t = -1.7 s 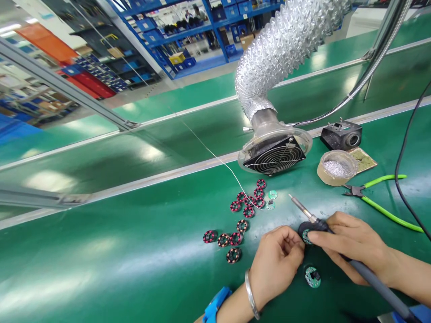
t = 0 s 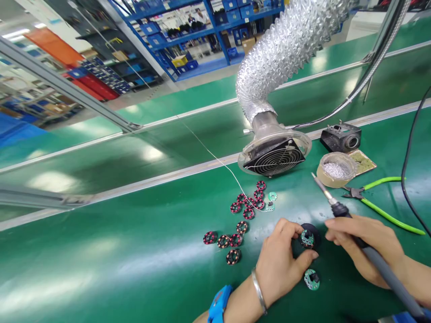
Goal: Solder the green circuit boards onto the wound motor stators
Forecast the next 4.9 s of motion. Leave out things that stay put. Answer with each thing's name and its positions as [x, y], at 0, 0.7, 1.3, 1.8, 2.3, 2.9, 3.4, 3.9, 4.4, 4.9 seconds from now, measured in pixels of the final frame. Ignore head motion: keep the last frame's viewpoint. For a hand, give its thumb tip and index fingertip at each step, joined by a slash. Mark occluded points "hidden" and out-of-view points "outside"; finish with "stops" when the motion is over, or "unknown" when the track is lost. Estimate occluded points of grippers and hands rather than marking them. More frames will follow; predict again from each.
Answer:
soldering iron: [360, 240] [334, 250] [340, 251] [371, 272] [367, 271] [337, 249] [339, 245] [338, 246] [336, 240] [338, 239]
stator with green circuit board: [308, 239] [308, 235] [309, 237] [311, 238] [313, 239] [311, 237] [315, 235] [318, 237] [315, 236] [298, 262]
left hand: [310, 256]/[304, 240] [305, 248]/[303, 253] [298, 249]/[300, 256] [297, 249]/[300, 255] [297, 250]/[301, 256] [297, 248]/[300, 255] [304, 245]/[308, 247] [300, 250]/[312, 247] [309, 248]/[313, 246] [302, 288]/[307, 275]
right hand: [337, 235]/[326, 228] [318, 241]/[303, 241] [329, 247]/[309, 239] [354, 268]/[339, 267] [348, 265]/[332, 264] [322, 244]/[305, 236] [321, 243]/[308, 237] [319, 243]/[306, 235] [318, 242]/[305, 231] [323, 232]/[308, 227]

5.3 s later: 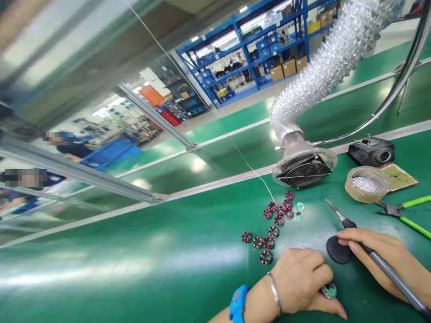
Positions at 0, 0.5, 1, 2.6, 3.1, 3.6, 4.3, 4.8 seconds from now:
soldering iron: [369, 252] [353, 239] [355, 238] hidden hidden hidden [364, 255] [364, 255]
stator with green circuit board: [323, 288] [235, 168] [227, 169] stops
stator with green circuit board: [330, 291] [239, 166] [231, 167] stops
left hand: [347, 320]/[321, 281] [255, 161]/[247, 165] [264, 196]/[258, 189] [302, 235]/[297, 228] unknown
right hand: [351, 245]/[338, 237] [344, 236]/[330, 235] [344, 233]/[335, 232] unknown

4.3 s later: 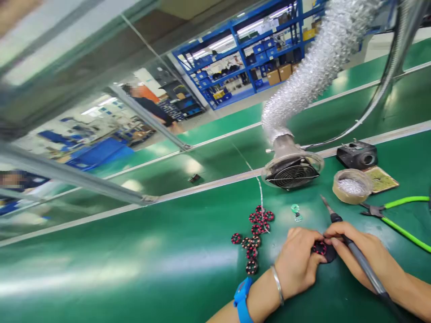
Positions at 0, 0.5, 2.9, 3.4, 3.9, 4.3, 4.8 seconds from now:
soldering iron: [352, 248] [352, 248] hidden [348, 227] [356, 234] [357, 241] [354, 242]
red wound motor stator: [321, 248] [322, 248] hidden [325, 238] [325, 238] [325, 238] [322, 241]
round green circuit board: [298, 217] [298, 217] hidden [329, 221] [332, 225] [329, 233] [328, 237]
left hand: [325, 257]/[326, 245] [320, 265]/[325, 266] unknown
right hand: [336, 241]/[328, 238] [334, 251]/[328, 237] unknown

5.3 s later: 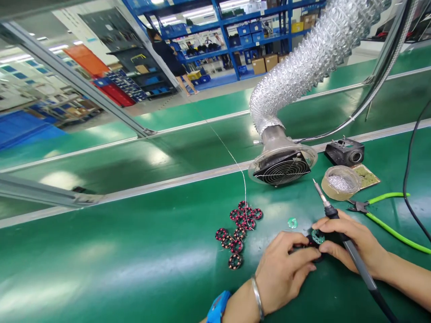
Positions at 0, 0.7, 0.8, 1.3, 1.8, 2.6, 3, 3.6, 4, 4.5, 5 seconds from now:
soldering iron: [348, 243] [334, 256] [335, 257] [336, 258] [339, 261] [342, 273] [342, 273] [345, 277] [348, 272] [380, 284] [375, 287]
red wound motor stator: [313, 240] [309, 250] stops
round green circuit board: [318, 236] [310, 248] stops
left hand: [309, 263]/[318, 257] [294, 263]/[301, 263] [293, 257]/[299, 257] [297, 252]/[302, 254] [309, 258]/[305, 259] [304, 256]/[305, 258] [299, 256]/[303, 261] stops
right hand: [323, 247]/[320, 233] [315, 259]/[306, 248] [316, 258]/[307, 247] [317, 258]/[308, 246] [321, 255]/[311, 252] [328, 264]/[312, 262] [326, 263]/[310, 259] [332, 270]/[311, 259] [333, 267]/[315, 254] [364, 288]/[347, 279] [356, 283]/[343, 278]

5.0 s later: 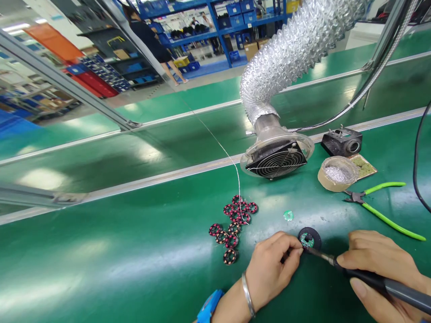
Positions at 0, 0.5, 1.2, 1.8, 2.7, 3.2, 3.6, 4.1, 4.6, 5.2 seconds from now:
soldering iron: [372, 279] [373, 279] [333, 254] [335, 261] [372, 268] [369, 268] [374, 259] [346, 250] [339, 259] [351, 256]
left hand: [297, 250]/[302, 254] [297, 250]/[302, 254] [296, 251]/[301, 257] [303, 250]/[300, 253] [298, 251]/[298, 255] [298, 252]/[299, 256] [298, 249]/[298, 254] [313, 250]/[310, 238] [305, 248]/[305, 252] [297, 249]/[299, 258]
right hand: [352, 275]/[339, 271] [357, 275]/[346, 271] [320, 242]/[302, 242] [321, 248]/[302, 246] [353, 270]/[339, 268] [355, 269]/[340, 267] [368, 267]/[352, 256] [323, 240]/[312, 237] [320, 247]/[308, 248] [332, 251]/[315, 239]

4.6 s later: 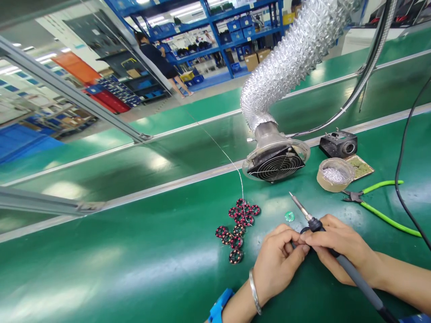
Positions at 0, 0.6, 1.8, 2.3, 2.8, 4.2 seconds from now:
soldering iron: [336, 254] [345, 250] [367, 264] [365, 216] [337, 246] [339, 242]
red wound motor stator: [307, 240] [307, 239] [307, 239] [308, 239] [306, 238] [315, 271]
round green circuit board: [307, 238] [307, 238] [308, 238] [308, 238] [309, 237] [315, 268]
left hand: [305, 247]/[306, 250] [298, 248]/[301, 256] [297, 248]/[301, 255] [297, 249]/[302, 254] [302, 247]/[303, 244] [318, 287]/[321, 277]
right hand: [319, 244]/[306, 244] [330, 247]/[312, 235] [353, 264]/[336, 263] [349, 202]/[342, 189] [318, 241]/[310, 238] [322, 240]/[313, 233]

